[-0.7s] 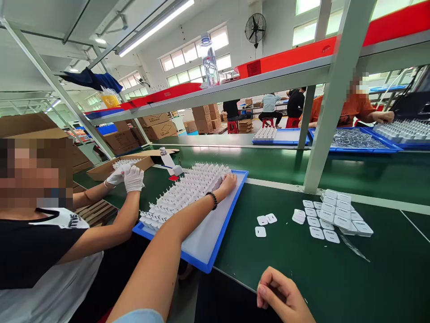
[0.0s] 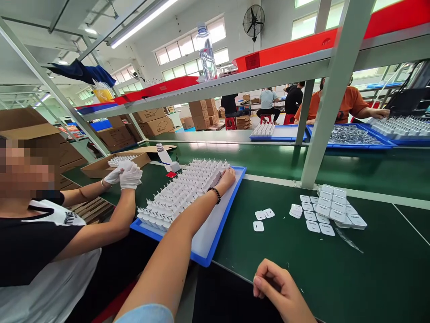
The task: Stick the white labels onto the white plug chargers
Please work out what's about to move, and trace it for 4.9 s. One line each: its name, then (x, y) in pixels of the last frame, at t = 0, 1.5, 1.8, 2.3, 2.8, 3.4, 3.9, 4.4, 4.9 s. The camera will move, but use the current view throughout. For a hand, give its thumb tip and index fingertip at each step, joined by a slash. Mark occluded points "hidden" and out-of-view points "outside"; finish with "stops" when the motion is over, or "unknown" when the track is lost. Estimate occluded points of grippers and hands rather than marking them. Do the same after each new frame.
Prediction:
pair of white plug chargers: hidden (289, 278) (267, 265) (252, 254) (251, 242) (259, 247) (259, 250) (259, 252) (259, 255)
white square label: (269, 213) (269, 213) (269, 213) (270, 211) (275, 220) (264, 241) (265, 245) (266, 246) (266, 249)
left hand: (236, 181)/(236, 175) (278, 277)/(293, 250) (265, 265)/(273, 247) (264, 262)/(263, 240) (261, 246)/(259, 227) (268, 250)/(266, 231) (267, 253)/(267, 235) (267, 254)/(268, 236) (269, 256)/(269, 237)
right hand: (253, 273)/(259, 291) (288, 293)/(282, 260) (261, 274)/(259, 239) (265, 211)/(265, 209) (269, 221)/(278, 229) (264, 246)/(274, 253) (266, 248)/(276, 257) (267, 250)/(277, 260) (268, 253)/(281, 262)

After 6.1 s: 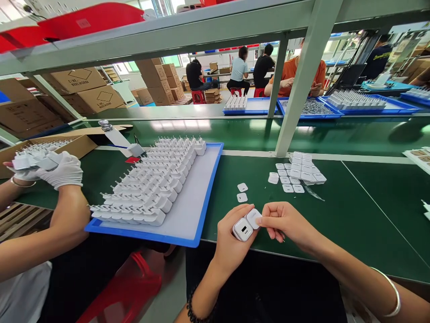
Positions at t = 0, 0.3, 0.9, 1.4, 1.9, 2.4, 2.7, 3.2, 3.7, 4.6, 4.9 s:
pair of white plug chargers: (247, 225) (246, 225) (242, 234) (234, 232) (231, 229) (248, 227) (255, 229) stops
white square label: (255, 218) (254, 218) (250, 229) (243, 225) (242, 223) (254, 218) (261, 217) stops
white square label: (243, 187) (243, 187) (243, 187) (241, 187) (253, 193) (264, 219) (254, 231) stops
left hand: (259, 226)/(256, 209) (260, 226)/(254, 209) (257, 239)/(256, 219) (248, 232)/(245, 214) (247, 230)/(243, 212) (259, 226)/(255, 207) (262, 226)/(262, 209) (262, 227)/(261, 209) (262, 227)/(263, 211) (258, 226)/(262, 211) (257, 228)/(261, 211)
right hand: (254, 222)/(267, 227) (252, 222)/(266, 227) (244, 216)/(264, 230) (235, 186)/(238, 185) (246, 192)/(253, 196) (263, 220)/(266, 228) (257, 231)/(266, 245) (255, 235)/(265, 248) (255, 234)/(268, 248) (252, 233)/(267, 247) (249, 232)/(270, 247)

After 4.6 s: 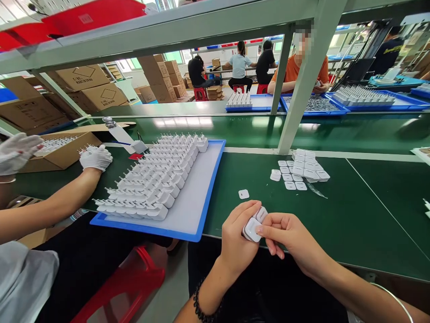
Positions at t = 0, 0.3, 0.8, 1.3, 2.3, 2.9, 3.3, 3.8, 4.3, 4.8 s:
pair of white plug chargers: (255, 224) (255, 224) (258, 222) (259, 226) (202, 154) (198, 155) stops
pair of white plug chargers: hidden hidden hidden hidden hidden hidden outside outside (358, 216) (232, 225)
left hand: (259, 222)/(263, 207) (258, 224)/(262, 207) (273, 226)/(267, 205) (273, 229)/(267, 210) (217, 163)/(220, 157) (213, 162)/(213, 156) (218, 157)/(217, 149) (220, 165)/(234, 155) (268, 251)/(284, 219) (243, 225)/(240, 208)
right hand: (253, 228)/(268, 242) (250, 227)/(271, 242) (261, 215)/(263, 203) (242, 229)/(261, 202) (298, 198)/(278, 208) (293, 205)/(277, 213) (290, 204)/(276, 212) outside (267, 246)/(265, 232) (240, 195)/(242, 194)

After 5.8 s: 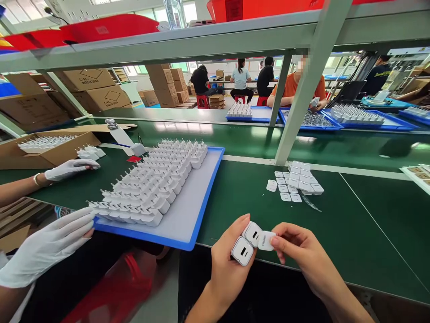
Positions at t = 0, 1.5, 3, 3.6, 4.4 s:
pair of white plug chargers: (247, 243) (256, 245) (243, 238) (248, 237) (248, 236)
white square label: (266, 240) (259, 235) (249, 231) (252, 231) (253, 231)
right hand: (267, 235)/(272, 247) (262, 229)/(272, 251) (268, 187)/(269, 184) (268, 186)/(269, 185) (270, 181)/(271, 180)

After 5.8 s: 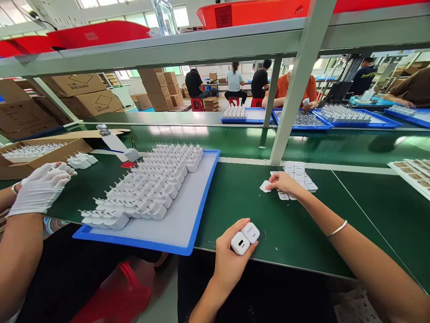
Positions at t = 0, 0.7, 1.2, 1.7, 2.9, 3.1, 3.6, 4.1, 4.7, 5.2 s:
pair of white plug chargers: (245, 238) (245, 237) (246, 230) (248, 235) (249, 237) (249, 235) (249, 238) (239, 237) (183, 180) (186, 171)
white square label: (251, 232) (251, 232) (250, 223) (252, 223) (253, 225) (253, 225) (255, 230) (245, 230) hidden hidden
white square label: (274, 174) (268, 177) (262, 215) (246, 241) (248, 242) (247, 242) (242, 245) (233, 244) hidden hidden
left hand: (254, 243)/(250, 222) (254, 242)/(250, 221) (254, 232)/(249, 213) (253, 235)/(251, 215) (253, 234)/(252, 216) (252, 235)/(251, 216) (260, 239)/(253, 217) (249, 239)/(242, 216) (201, 190)/(201, 179) (210, 177)/(209, 167)
right hand: (264, 183)/(265, 182) (267, 175)/(268, 178) (262, 216)/(260, 209) (249, 246)/(258, 240) (247, 238)/(261, 233) (245, 237)/(260, 236) (247, 232)/(248, 213) (232, 258)/(242, 214) (256, 240)/(249, 231) (262, 241)/(252, 233)

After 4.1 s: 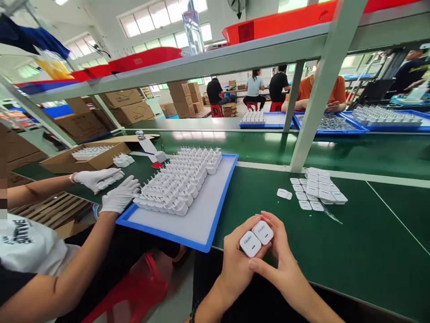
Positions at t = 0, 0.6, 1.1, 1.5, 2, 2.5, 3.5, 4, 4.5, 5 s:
pair of white plug chargers: (257, 239) (203, 180) (206, 172) stops
white label on backing scrap: (284, 194) (284, 194) (284, 194) (284, 194) (284, 194) (284, 194) (284, 194) (286, 188) (289, 187) (288, 175)
stack of white label sheets: (324, 187) (324, 187) (324, 187) (324, 187) (324, 187) (324, 187) (322, 177) (324, 177) (325, 177) (328, 176)
left hand: (266, 242)/(260, 218) (219, 190)/(220, 180) (228, 178)/(227, 169) (222, 178)/(222, 169) (221, 174)/(222, 166) (238, 186)/(246, 175) (324, 195)/(324, 181) (292, 191)/(291, 182) (291, 190)/(288, 185) (290, 177)/(287, 172)
right hand: (249, 257)/(260, 217) (273, 244)/(266, 234) (280, 246)/(269, 236) (287, 246)/(275, 236) unknown

